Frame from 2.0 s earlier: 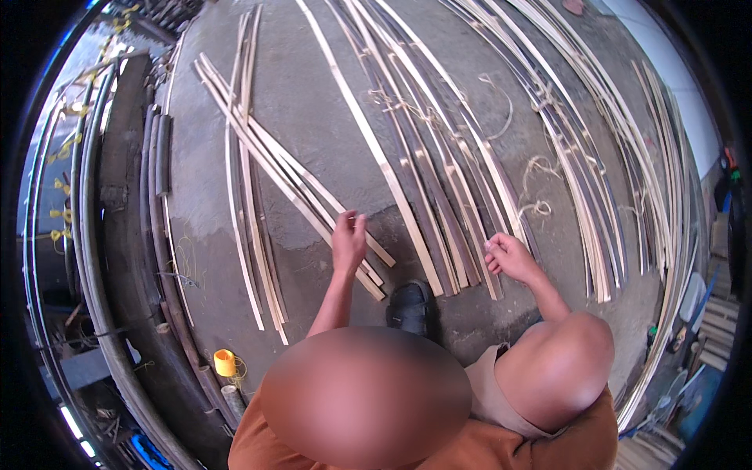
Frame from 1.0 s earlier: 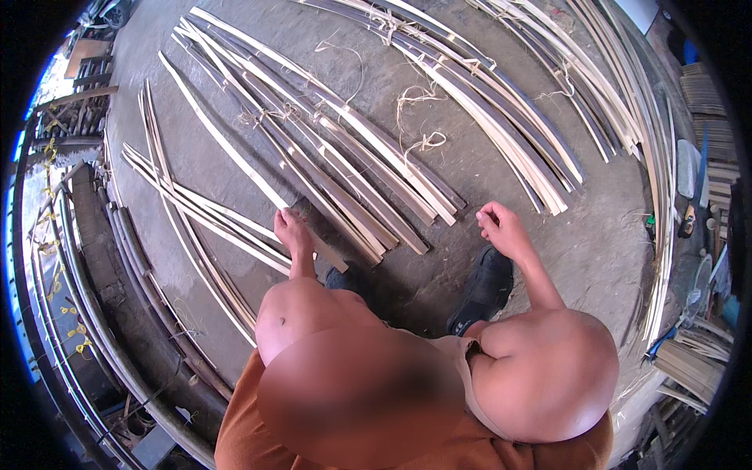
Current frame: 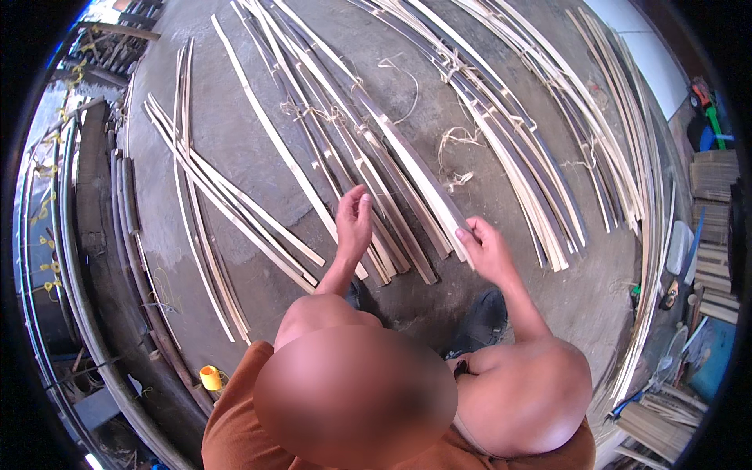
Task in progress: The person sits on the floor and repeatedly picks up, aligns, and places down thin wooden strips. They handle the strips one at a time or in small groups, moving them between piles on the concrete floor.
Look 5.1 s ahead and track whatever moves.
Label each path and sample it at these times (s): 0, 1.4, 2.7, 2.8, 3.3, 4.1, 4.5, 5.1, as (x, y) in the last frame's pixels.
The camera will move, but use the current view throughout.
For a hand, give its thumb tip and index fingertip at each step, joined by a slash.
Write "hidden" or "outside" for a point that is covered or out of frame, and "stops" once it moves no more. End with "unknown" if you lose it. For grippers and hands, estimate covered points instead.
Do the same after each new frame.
pale bamboo strip: (280, 147) (280, 147) (280, 147) (280, 147) (294, 154) (321, 113) (417, 59) (568, 36)
small bunch of loose bamboo strips: (385, 127) (342, 155) (272, 175) (270, 172) (280, 157) (286, 137) (278, 145) (276, 145)
dark bamboo strip: hidden hidden (253, 178) (253, 181) (260, 168) (264, 146) (257, 149) (258, 155)
left hand: (366, 197)/(364, 188) (366, 221)/(370, 208) (277, 243)/(281, 233) (277, 242)/(281, 232) (294, 232)/(297, 228) (323, 213)/(328, 209) (309, 220)/(314, 217) (311, 221)/(316, 217)
right hand: (459, 235)/(462, 232) (404, 300)/(399, 280) (370, 270)/(374, 264) (361, 266)/(364, 258) (340, 239)/(347, 228) (387, 227)/(392, 219) (487, 181)/(494, 172) (644, 179)/(653, 172)

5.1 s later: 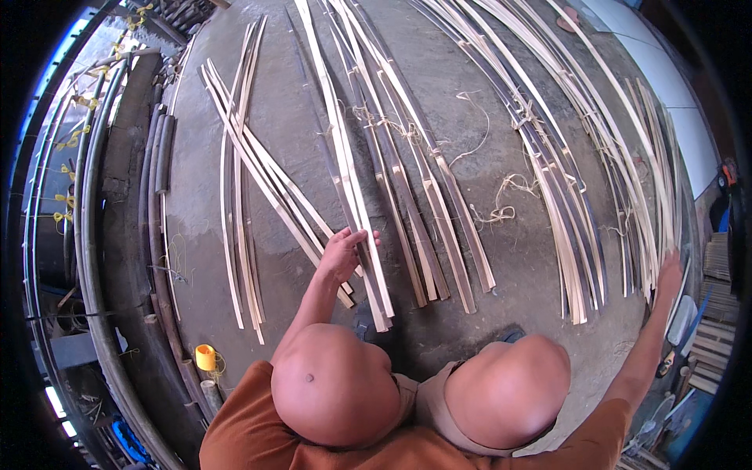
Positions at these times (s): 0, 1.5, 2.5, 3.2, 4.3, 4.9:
pale bamboo strip: (629, 106) (616, 123) hidden hidden hidden hidden
small bunch of loose bamboo strips: (340, 147) (350, 126) (360, 170) (368, 157) (373, 154) (385, 191)
dark bamboo strip: (327, 153) (333, 138) (343, 171) (347, 161) (353, 161) (362, 192)
left hand: (365, 231)/(370, 228) (379, 230)/(379, 223) (383, 236)/(382, 228) (391, 237)/(396, 229) (400, 230)/(401, 228) (389, 227)/(394, 218)
right hand: (668, 251)/(676, 245) (651, 259)/(653, 255) (425, 259)/(421, 254) (421, 283)/(425, 276) (422, 273)/(424, 271) (420, 275)/(413, 274)

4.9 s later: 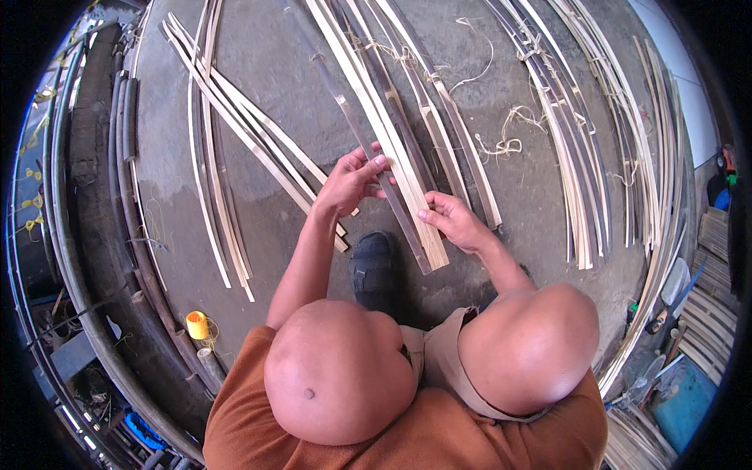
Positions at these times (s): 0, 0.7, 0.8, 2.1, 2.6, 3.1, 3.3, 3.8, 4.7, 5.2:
small bunch of loose bamboo strips: (378, 117) (355, 95) (353, 94) (350, 70) (335, 73) (341, 63) (339, 67) (348, 67) (238, 84) (192, 118)
dark bamboo strip: (350, 120) (343, 97) (342, 97) (242, 139) (317, 105) (198, 129) hidden hidden hidden hidden
left hand: (384, 158)/(388, 149) (386, 163)/(393, 163) (388, 164)/(394, 163) (276, 176)/(270, 180) (338, 160)/(342, 158) (212, 207)/(205, 204) (242, 184)/(229, 181) (260, 154)/(275, 157) (271, 142)/(274, 144) (204, 191)/(189, 190)
right hand: (422, 212)/(414, 211) (415, 225)/(410, 221) (415, 225)/(411, 219) (411, 218)/(410, 211) (397, 225)/(394, 215) (407, 222)/(406, 214) (402, 222)/(400, 218) (410, 217)/(409, 220) (391, 241)/(383, 241) (423, 214)/(414, 213)

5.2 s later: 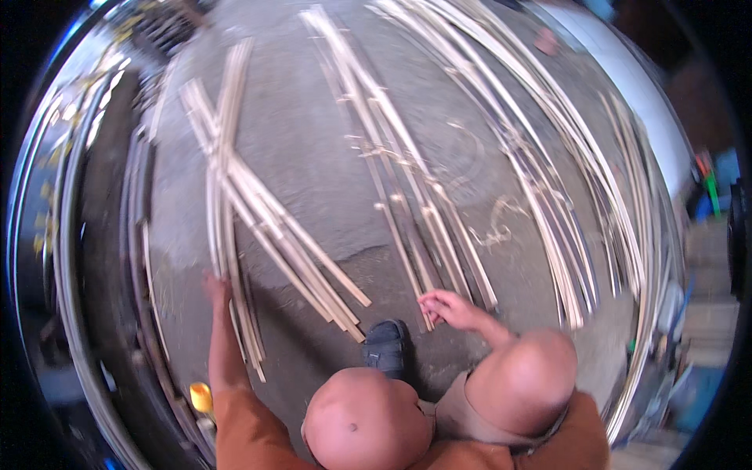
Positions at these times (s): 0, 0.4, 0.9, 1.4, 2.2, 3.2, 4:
twine-tied bundle of bamboo strips: (429, 179) (429, 179) (429, 179) (429, 179) (458, 197) (435, 213) (369, 220)
piece of pale twine: hidden (435, 183) (435, 183) (435, 183) (442, 167) (412, 163) (358, 200)
left hand: (224, 272)/(209, 268) (318, 259)/(300, 240) (423, 280)/(427, 258) (395, 270)/(391, 250) (427, 272)/(430, 247) (413, 230)/(414, 219) (390, 264)/(389, 259)
right hand: (430, 304)/(422, 304) (446, 286)/(444, 285) (466, 302)/(476, 295) (513, 270)/(515, 270) (495, 272)/(496, 278) (465, 299)/(462, 306) (434, 305)/(432, 302)

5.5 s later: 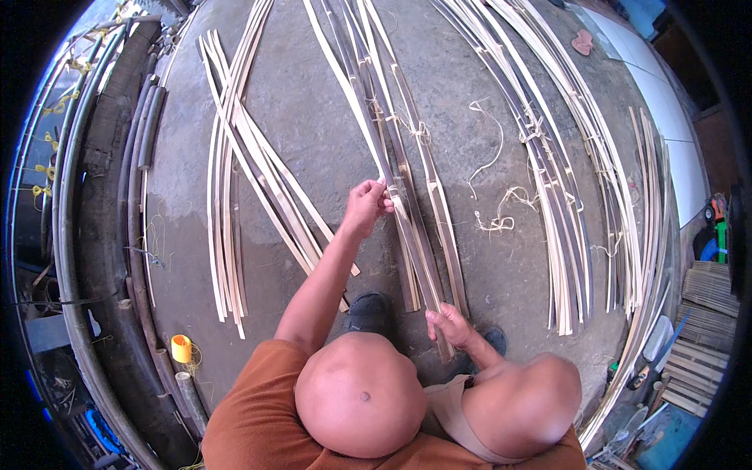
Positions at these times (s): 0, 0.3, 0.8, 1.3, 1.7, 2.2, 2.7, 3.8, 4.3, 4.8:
twine-tied bundle of bamboo strips: (391, 188) (394, 188) (393, 188) (398, 189) (392, 187) (388, 176) (380, 177) (387, 185) (378, 181) (376, 179)
left hand: (380, 181)/(385, 189) (363, 195)/(368, 195) (383, 209)/(384, 199) (389, 196)/(389, 184) (381, 192)/(383, 192) (386, 190)/(386, 184) (369, 179)/(339, 162) (368, 203)/(377, 192) (380, 190)/(376, 190) (382, 192)/(380, 196)

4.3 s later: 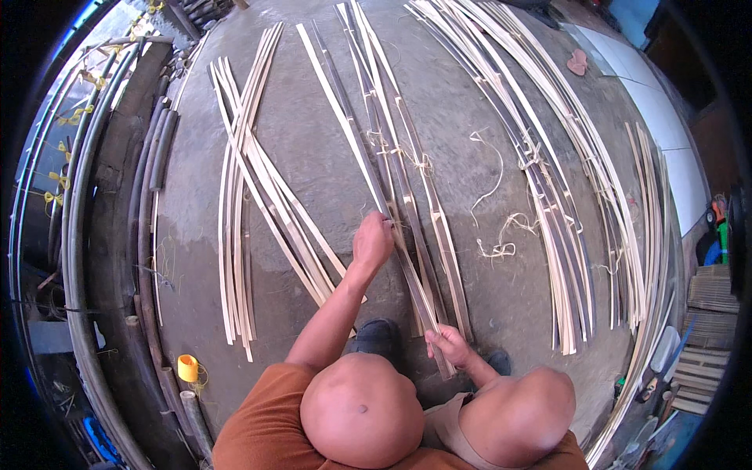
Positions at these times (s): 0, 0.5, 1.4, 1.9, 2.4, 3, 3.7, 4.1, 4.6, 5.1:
twine-tied bundle of bamboo strips: (385, 211) (383, 210) (383, 213) (375, 202) (388, 181) (379, 176) (377, 179) (371, 177) (370, 167) (369, 174)
piece of pale twine: (388, 223) (388, 223) (386, 215) (384, 228) (413, 317) (391, 305) (391, 305) (391, 305) (391, 305) hidden
dark bamboo strip: hidden hidden hidden hidden hidden (302, 191) (277, 212) stops
pale bamboo strip: hidden hidden hidden hidden hidden hidden hidden (337, 178) (227, 200) (227, 195)
left hand: (388, 221)/(383, 220) (389, 223)/(387, 227) (365, 205)/(361, 183) (391, 231)/(391, 231) (390, 264)/(391, 262) (324, 248)/(334, 246) (342, 242)/(330, 235) (353, 249)/(358, 250) (225, 271)/(221, 270) (365, 246)/(362, 239)
right hand: (428, 334)/(427, 343) (428, 328)/(425, 339) (430, 324)/(427, 336) (426, 315)/(422, 328) (417, 291)/(416, 302) (415, 299)/(414, 310) (418, 302)/(412, 303) (410, 305)/(407, 311) stops

